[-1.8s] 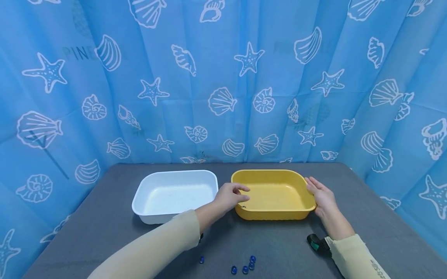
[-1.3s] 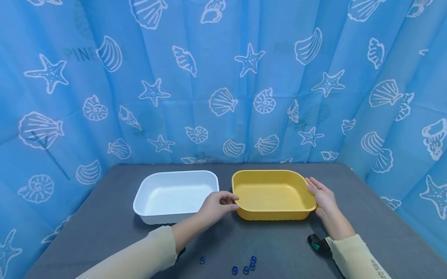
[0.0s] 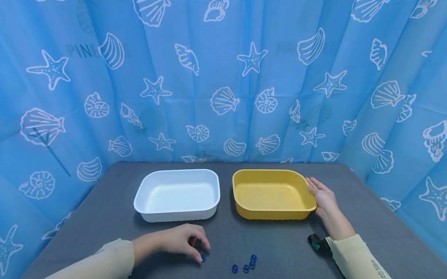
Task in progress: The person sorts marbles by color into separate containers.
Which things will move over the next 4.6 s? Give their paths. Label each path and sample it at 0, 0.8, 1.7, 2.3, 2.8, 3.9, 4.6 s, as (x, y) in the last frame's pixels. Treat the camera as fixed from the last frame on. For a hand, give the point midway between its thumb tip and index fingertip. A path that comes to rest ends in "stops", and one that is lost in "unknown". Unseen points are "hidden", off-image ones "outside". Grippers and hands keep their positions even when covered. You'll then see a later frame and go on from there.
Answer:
blue glass marble: (203, 258) (203, 258) (212, 246) (227, 213) (240, 199) (247, 206) hidden
left hand: (211, 254) (209, 260) (218, 248) (235, 217) (248, 201) (259, 195) (242, 246)

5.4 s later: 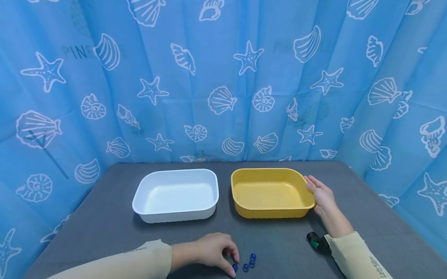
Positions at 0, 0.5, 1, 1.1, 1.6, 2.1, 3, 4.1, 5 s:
blue glass marble: (235, 268) (235, 267) (233, 252) (234, 246) (238, 223) (241, 206) (247, 207) hidden hidden
left hand: (241, 267) (240, 266) (239, 253) (240, 248) (244, 225) (247, 208) (255, 196) (248, 252) (251, 268)

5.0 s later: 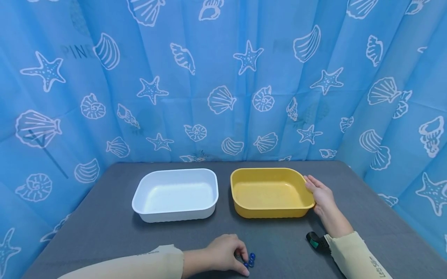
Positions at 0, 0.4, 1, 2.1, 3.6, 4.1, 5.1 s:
blue glass marble: (246, 265) (245, 263) (241, 244) (247, 201) hidden hidden hidden
left hand: (251, 267) (250, 265) (247, 247) (254, 205) (255, 209) (251, 247) (253, 261)

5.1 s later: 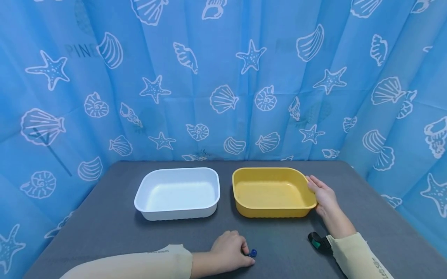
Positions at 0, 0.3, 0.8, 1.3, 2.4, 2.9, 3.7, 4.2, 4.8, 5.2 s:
blue glass marble: (250, 257) (245, 243) (244, 221) (247, 207) (256, 201) hidden hidden hidden hidden hidden
left hand: (254, 260) (251, 248) (250, 225) (253, 211) (260, 195) (255, 209) (257, 245) (260, 255) (259, 256) (258, 252)

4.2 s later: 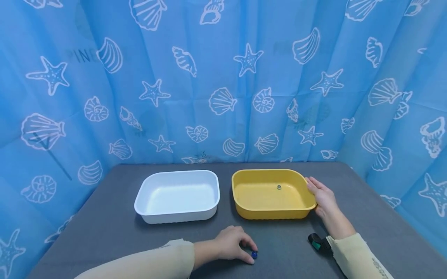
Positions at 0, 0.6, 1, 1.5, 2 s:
blue glass marble: (254, 255) (255, 256) (254, 251) (254, 225) hidden
left hand: (260, 256) (259, 257) (258, 253) (260, 228) unknown

